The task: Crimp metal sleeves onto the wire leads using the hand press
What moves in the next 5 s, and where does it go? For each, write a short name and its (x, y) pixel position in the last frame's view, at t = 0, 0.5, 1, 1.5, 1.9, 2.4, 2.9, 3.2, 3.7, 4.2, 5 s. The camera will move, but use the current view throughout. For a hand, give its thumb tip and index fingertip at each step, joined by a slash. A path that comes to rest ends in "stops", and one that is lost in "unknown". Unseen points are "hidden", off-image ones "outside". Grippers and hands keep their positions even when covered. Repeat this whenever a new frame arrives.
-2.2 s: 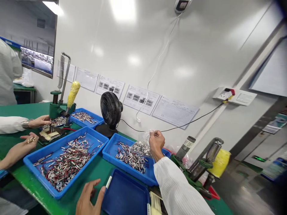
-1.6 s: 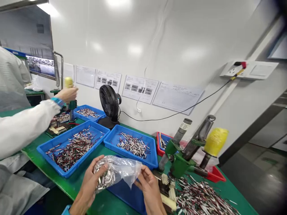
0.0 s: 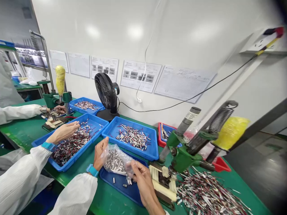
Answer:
clear plastic bag: (117, 161) (115, 160) (116, 161) (124, 157) (121, 154) (122, 154) (122, 152) (124, 151) (117, 150) (122, 146) (120, 147)
batch of metal sleeves: (115, 162) (116, 162) (117, 164) (125, 166) (124, 166) (122, 166) (121, 170) (125, 174) (127, 178) stops
left hand: (109, 137)/(107, 148) (105, 141)/(107, 140) (112, 138)/(108, 150) (124, 128)/(119, 139) (121, 123)/(115, 134) (130, 124)/(122, 135) (116, 136)/(117, 138) (119, 151)/(115, 133) (118, 151)/(120, 150) (121, 142)/(122, 140) (114, 142)/(116, 139)
right hand: (132, 160)/(127, 164) (134, 161)/(128, 164) (134, 161)/(131, 168) (143, 163)/(136, 164) (138, 161)/(131, 162) (120, 161)/(133, 145) (129, 159)/(128, 151) (132, 162)/(140, 147) (130, 158)/(128, 162) (134, 154)/(130, 156) (136, 152)/(133, 154)

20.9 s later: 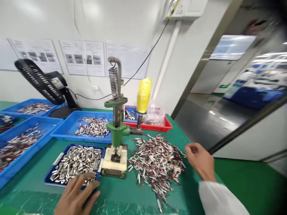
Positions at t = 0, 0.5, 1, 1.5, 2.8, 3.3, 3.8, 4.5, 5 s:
wire lead with white end: hidden hidden hidden hidden (129, 192) (107, 193) (101, 193) (100, 195) (92, 189)
left hand: (95, 188)/(98, 183) (103, 183)/(103, 174) (108, 187)/(104, 169) (108, 192)/(106, 175) unknown
right hand: (183, 148)/(182, 149) (170, 175)/(170, 176) (169, 176)/(169, 177) (168, 176)/(169, 176) (131, 192)/(127, 192) (108, 191)/(105, 197) (103, 192)/(99, 200) (102, 193)/(98, 200) (93, 191)/(89, 189)

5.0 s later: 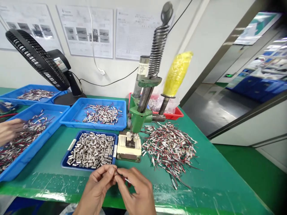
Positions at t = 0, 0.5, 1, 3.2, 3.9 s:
wire lead with white end: (118, 173) (118, 174) (117, 174) hidden (132, 140)
left hand: (114, 168)/(115, 169) (113, 169)/(115, 169) (114, 171)/(115, 171) (110, 140)/(110, 143) unknown
right hand: (120, 176)/(116, 173) (123, 176)/(118, 179) (122, 177)/(118, 184) (147, 165)/(149, 154) (131, 139)/(136, 137)

